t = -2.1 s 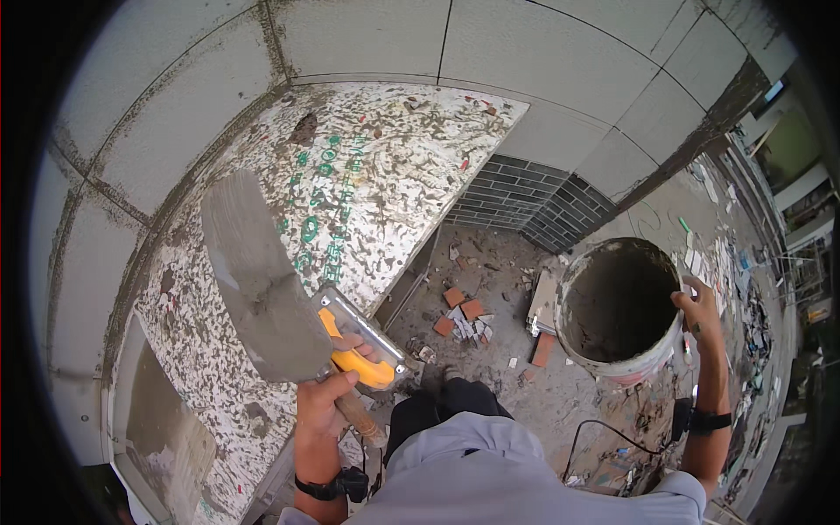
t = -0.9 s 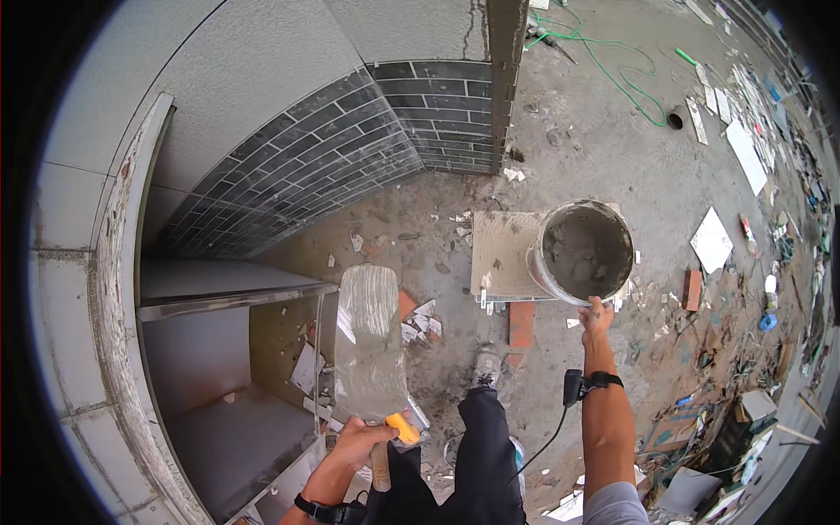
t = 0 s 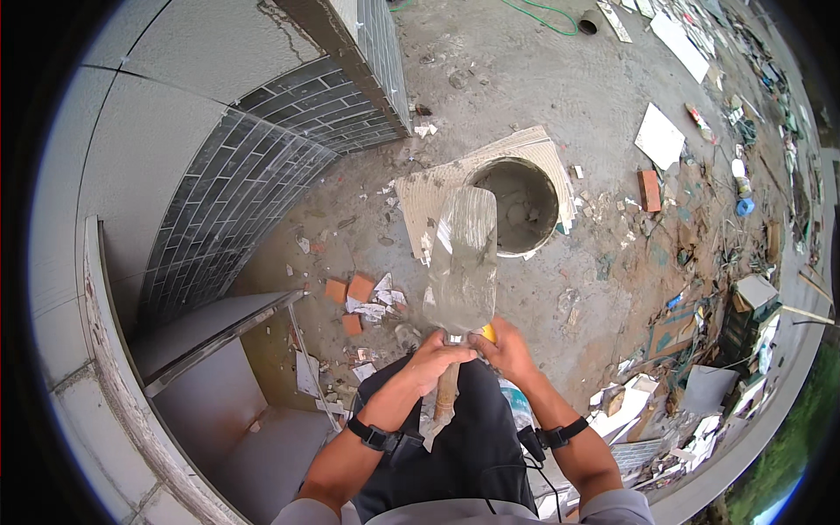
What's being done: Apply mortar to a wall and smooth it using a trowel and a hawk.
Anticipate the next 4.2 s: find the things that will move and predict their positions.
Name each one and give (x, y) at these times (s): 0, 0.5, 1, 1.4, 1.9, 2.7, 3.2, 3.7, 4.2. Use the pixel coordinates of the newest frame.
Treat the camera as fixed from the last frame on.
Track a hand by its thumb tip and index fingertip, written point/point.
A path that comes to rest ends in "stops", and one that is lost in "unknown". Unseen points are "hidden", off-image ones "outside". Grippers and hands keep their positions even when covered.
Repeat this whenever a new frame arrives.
wooden-handled steel trowel: (461, 282) (468, 272) (471, 256) (493, 215) (483, 207) (480, 181) (484, 184) (485, 198) (499, 196)
yellow-handled float: (484, 332) (511, 301) (554, 224) (603, 269) (594, 252) (585, 260) (566, 234) (560, 234) (555, 233)
left hand: (472, 352)/(460, 337) (455, 333)/(450, 331) (464, 305)/(458, 301) (489, 255)/(476, 247) (494, 225)/(484, 235) (478, 210)/(473, 208) (480, 213)/(478, 209) (484, 211)/(476, 208) (501, 200)/(498, 205)
right hand: (476, 341)/(484, 323) (502, 340)/(509, 299) (547, 239)/(553, 214) (595, 281)/(601, 259) (598, 267)/(606, 250) (586, 272)/(591, 258) (550, 234)/(560, 223) (542, 234)/(551, 224) (539, 234)/(548, 224)

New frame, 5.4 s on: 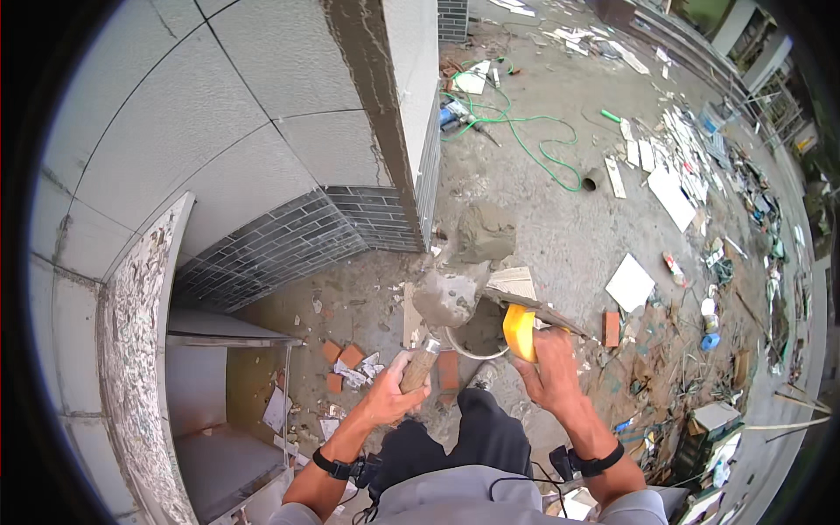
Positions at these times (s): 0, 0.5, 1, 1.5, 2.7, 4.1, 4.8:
wooden-handled steel trowel: (442, 308) (200, 385) (140, 412) (104, 351) hidden (162, 411) (120, 400)
yellow-handled float: (529, 323) (165, 459) (118, 477) hidden hidden (177, 378) (174, 298)
left hand: (430, 391)/(428, 362) (267, 477)/(219, 433) (206, 478)/(170, 451) (190, 447)/(154, 425) (112, 411)/(112, 391) (207, 464)/(214, 466) (152, 429)/(155, 429)
right hand: (517, 365)/(526, 341) (216, 466)/(143, 462) (172, 482)/(107, 469) unknown

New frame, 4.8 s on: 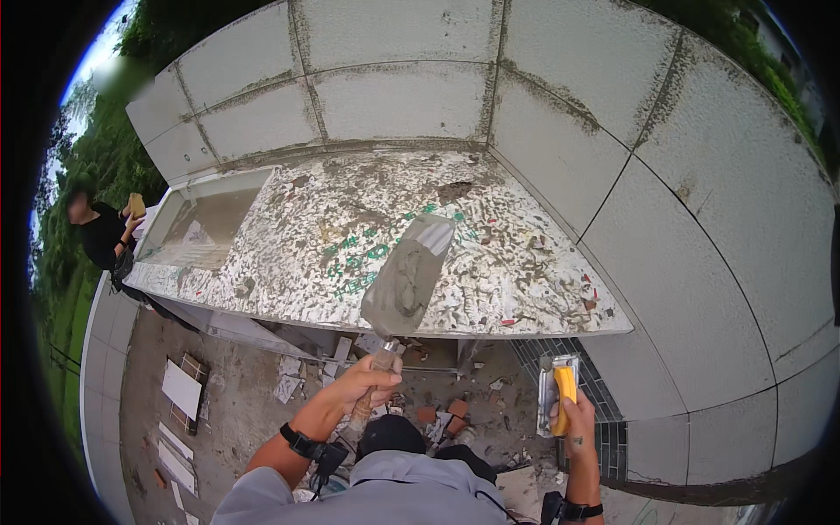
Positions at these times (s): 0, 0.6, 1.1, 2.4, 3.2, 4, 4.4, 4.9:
wooden-handled steel trowel: (402, 291) (323, 200) (293, 256) (331, 237) (283, 288) (316, 356) (290, 400) (253, 386)
yellow-handled float: (559, 395) (583, 304) (574, 238) (603, 298) hidden hidden hidden hidden
left hand: (398, 380)/(395, 375) (321, 274)/(321, 273) (293, 321)/(293, 320) (320, 305)/(323, 303) (309, 353)/(315, 348) (343, 434)/(350, 427) (309, 465)/(314, 459) (270, 449)/(277, 444)
right hand: (568, 398)/(559, 398) (574, 317)/(585, 315) (554, 242)/(568, 238) (587, 304)/(602, 304) (468, 249)/(476, 222) (559, 416)/(583, 395) (498, 429)/(523, 403) (445, 417)/(464, 390)

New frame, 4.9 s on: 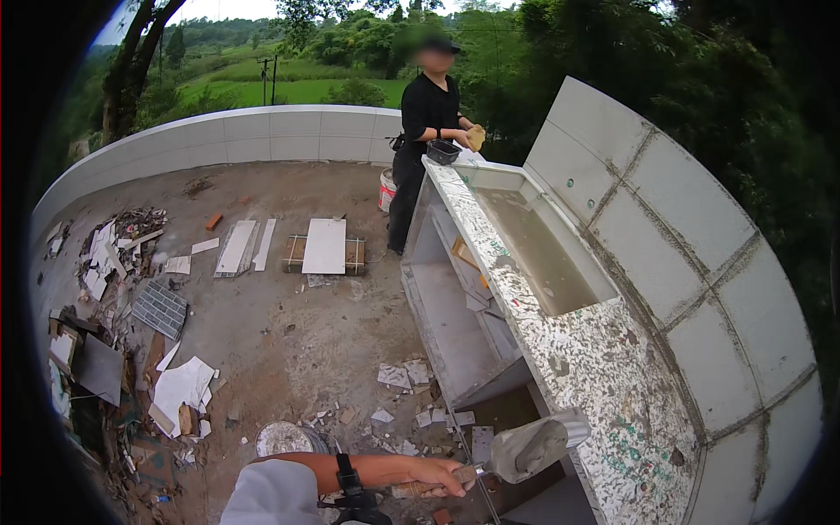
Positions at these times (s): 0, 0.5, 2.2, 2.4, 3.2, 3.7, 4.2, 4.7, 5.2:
wooden-handled steel trowel: (525, 451) (510, 453) (519, 475) (548, 494) (647, 514) (640, 431) (634, 421) (661, 451) (668, 464)
yellow-handled float: hidden hidden outside outside outside outside outside (716, 462) (717, 453)
left hand: (462, 494)/(465, 492) (451, 493)/(453, 492) (452, 512)/(452, 507) outside/(480, 523) outside (611, 470)/(603, 465) (608, 459)/(602, 455) (628, 478)/(624, 478) (628, 487)/(624, 484)
right hand: outside outside outside outside (696, 420)/(714, 408) outside outside (704, 476)/(709, 474) (705, 469)/(714, 462)

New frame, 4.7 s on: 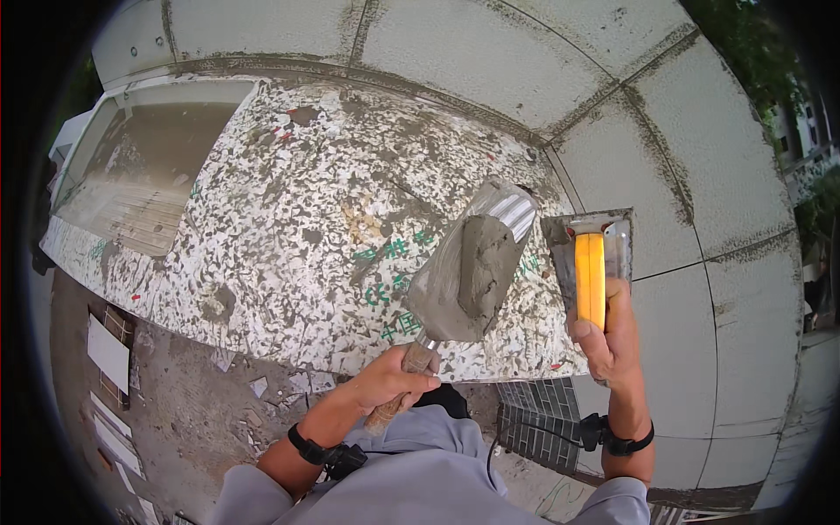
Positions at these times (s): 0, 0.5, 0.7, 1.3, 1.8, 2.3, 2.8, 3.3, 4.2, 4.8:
wooden-handled steel trowel: (462, 280) (493, 287) (505, 312) (379, 271) (389, 269) (389, 274) (402, 272) (416, 263) (488, 303) (409, 284)
yellow-handled float: (591, 272) (583, 258) (588, 259) (558, 166) (559, 163) (568, 174) (564, 171) (576, 204) (576, 244) (562, 174)
left hand: (435, 382)/(432, 373) (450, 384)/(443, 372) (451, 390)/(446, 377) (395, 367)/(383, 352) (408, 362)/(398, 354) (409, 369)/(399, 351) (411, 370)/(401, 351) (418, 360)/(412, 350) (439, 387)/(433, 374) (412, 382)/(401, 365)
right hand: (578, 321)/(589, 295) (573, 313)/(586, 278) (579, 299)/(594, 273) (543, 166)/(557, 166) (542, 165)/(559, 162) (554, 178)/(566, 174) (547, 171)/(562, 170) (559, 200)/(573, 200) (560, 277)/(575, 259) (547, 173)/(563, 174)

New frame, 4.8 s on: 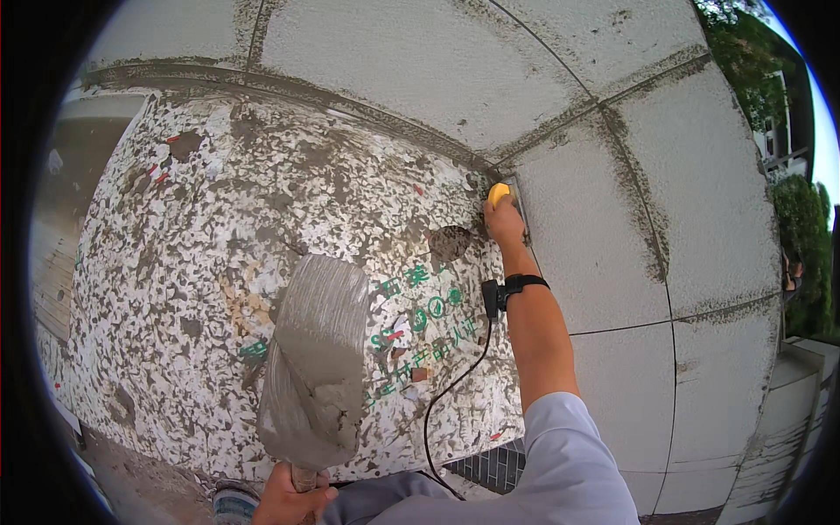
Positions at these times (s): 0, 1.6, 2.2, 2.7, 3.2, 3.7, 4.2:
wooden-handled steel trowel: (314, 374) (274, 372) (325, 398) (420, 436) (463, 503) (516, 478) (527, 443)
yellow-handled float: (505, 203) (491, 187) (560, 323) (563, 446) (555, 476) (549, 496) (596, 472)
left hand: (332, 493)/(318, 471) (306, 494)/(296, 463) (323, 509)/(311, 482) (373, 522)/(373, 508) outside outside (488, 516)/(482, 506)
right hand: (487, 202)/(506, 203) (476, 191)/(495, 193) (538, 325)/(554, 322) (590, 452)/(565, 445) outside (568, 484)/(547, 485) (581, 502)/(588, 475)

